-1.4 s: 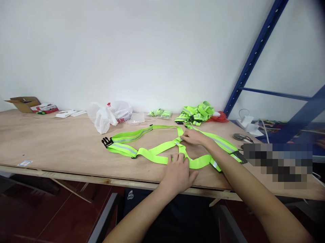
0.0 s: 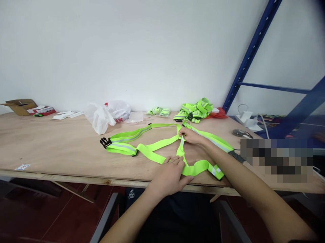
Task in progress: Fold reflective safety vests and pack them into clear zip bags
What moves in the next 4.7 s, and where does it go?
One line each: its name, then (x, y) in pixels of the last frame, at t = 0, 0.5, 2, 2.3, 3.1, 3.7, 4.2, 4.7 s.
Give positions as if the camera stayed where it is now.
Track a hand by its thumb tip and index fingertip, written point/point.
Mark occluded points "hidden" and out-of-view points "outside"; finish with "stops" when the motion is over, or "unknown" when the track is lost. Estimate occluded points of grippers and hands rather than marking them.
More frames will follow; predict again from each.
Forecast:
neon green reflective strap vest with black buckles: (179, 142) (179, 139) (174, 134) (176, 132) (177, 133) (166, 139) stops
left hand: (193, 178)/(187, 168) (193, 173)/(185, 169) (219, 196)/(205, 159) (181, 159)/(175, 138) (111, 141)/(104, 148) (86, 147)/(73, 157) unknown
right hand: (185, 138)/(182, 137) (188, 136)/(180, 135) (176, 135)/(173, 129) (186, 126)/(182, 123) unknown

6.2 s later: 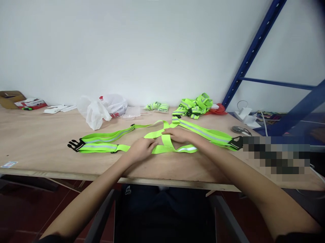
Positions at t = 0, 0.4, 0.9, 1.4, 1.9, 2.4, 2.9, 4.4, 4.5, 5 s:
neon green reflective strap vest with black buckles: (164, 136) (164, 137) (167, 133) (168, 135) (158, 134) (155, 136) (155, 135) stops
left hand: (157, 143)/(155, 149) (156, 152)/(158, 152) (173, 189)/(174, 164) (183, 192)/(178, 166) (171, 185)/(175, 162) (171, 182)/(174, 160) (177, 185)/(176, 161) (231, 159)/(214, 141) (229, 160)/(212, 141) (225, 166)/(212, 144)
right hand: (167, 136)/(162, 134) (167, 134)/(162, 132) (170, 132)/(163, 129) (209, 139)/(199, 133) (202, 158)/(193, 149) (217, 158)/(206, 155) (213, 150)/(207, 152) (216, 144)/(224, 142) (218, 142)/(224, 140) (221, 140)/(218, 141)

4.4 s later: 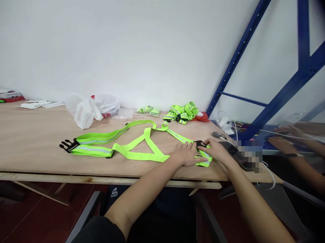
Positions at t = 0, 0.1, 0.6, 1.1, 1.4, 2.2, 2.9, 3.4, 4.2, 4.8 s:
left hand: (209, 158)/(197, 143) (207, 159)/(195, 143) (204, 164)/(196, 146) (204, 163)/(197, 146) (205, 163)/(198, 142) (206, 163)/(196, 149) (207, 163)/(197, 148) (206, 164)/(198, 150) (207, 164)/(198, 150) (204, 161)/(198, 148)
right hand: (198, 146)/(205, 145) (200, 144)/(205, 143) (202, 142)/(200, 143) (209, 140)/(207, 143) (215, 156)/(213, 157) (201, 152)/(198, 140) (213, 150)/(213, 145) (219, 151)/(215, 149) (228, 153)/(224, 150) (204, 149)/(204, 147)

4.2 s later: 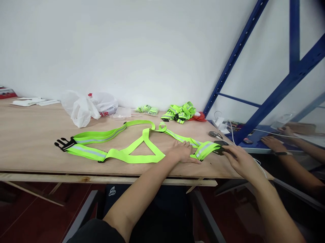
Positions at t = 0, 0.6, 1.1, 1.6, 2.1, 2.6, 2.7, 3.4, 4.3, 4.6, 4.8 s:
left hand: (203, 162)/(195, 148) (200, 159)/(195, 147) (198, 145)/(196, 148) (191, 140)/(191, 141) (197, 142)/(191, 139) (201, 155)/(193, 146) (200, 155)/(193, 147) (195, 153)/(188, 151) (196, 148)/(197, 148) (196, 147)/(197, 147) (193, 142)/(194, 142)
right hand: (223, 152)/(219, 148) (201, 148)/(201, 146) (199, 145)/(197, 146) (203, 149)/(206, 154) (196, 139)/(196, 140) (214, 136)/(214, 134) (215, 136)/(214, 134) (220, 139)/(216, 134) (211, 136)/(208, 133) stops

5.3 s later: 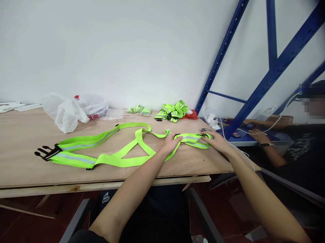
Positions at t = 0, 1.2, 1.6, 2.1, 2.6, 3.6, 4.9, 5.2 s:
neon green reflective strap vest with black buckles: (139, 138) (140, 138) (140, 139) (142, 141) (143, 143) (143, 145) (133, 146) (133, 146)
left hand: (183, 137)/(183, 137) (179, 137)/(181, 137) (180, 137)/(182, 138) (187, 150)/(183, 153) (192, 169)/(190, 155) (157, 185)/(159, 160) (194, 183)/(188, 161) (189, 184)/(185, 163)
right hand: (200, 137)/(200, 136) (208, 131)/(202, 124) (207, 133)/(201, 123) (209, 133)/(204, 129) (207, 146)/(204, 137) (193, 158)/(190, 154) (193, 140)/(192, 143) (203, 160)/(202, 150)

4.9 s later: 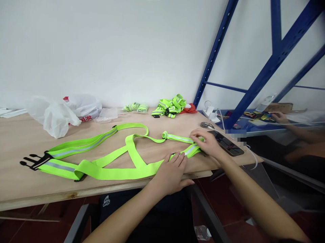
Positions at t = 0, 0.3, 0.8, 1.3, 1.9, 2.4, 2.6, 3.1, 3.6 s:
neon green reflective strap vest with black buckles: (131, 146) (130, 146) (131, 146) (131, 147) (131, 145) (131, 146) (131, 145) (137, 153) (135, 143)
left hand: (196, 181)/(189, 158) (191, 182)/(186, 160) (191, 186)/(190, 159) (182, 191)/(177, 160) (185, 142)/(181, 141) (186, 129)/(183, 123) (180, 126)/(174, 120) (158, 123)/(156, 115) (142, 113)/(141, 110)
right hand: (194, 136)/(192, 139) (205, 155)/(203, 145) (210, 139)/(207, 134) (191, 152)/(184, 148) (195, 162)/(191, 159) (194, 155)/(189, 152) (192, 153)/(187, 150) (191, 151)/(187, 150) (191, 151)/(187, 150)

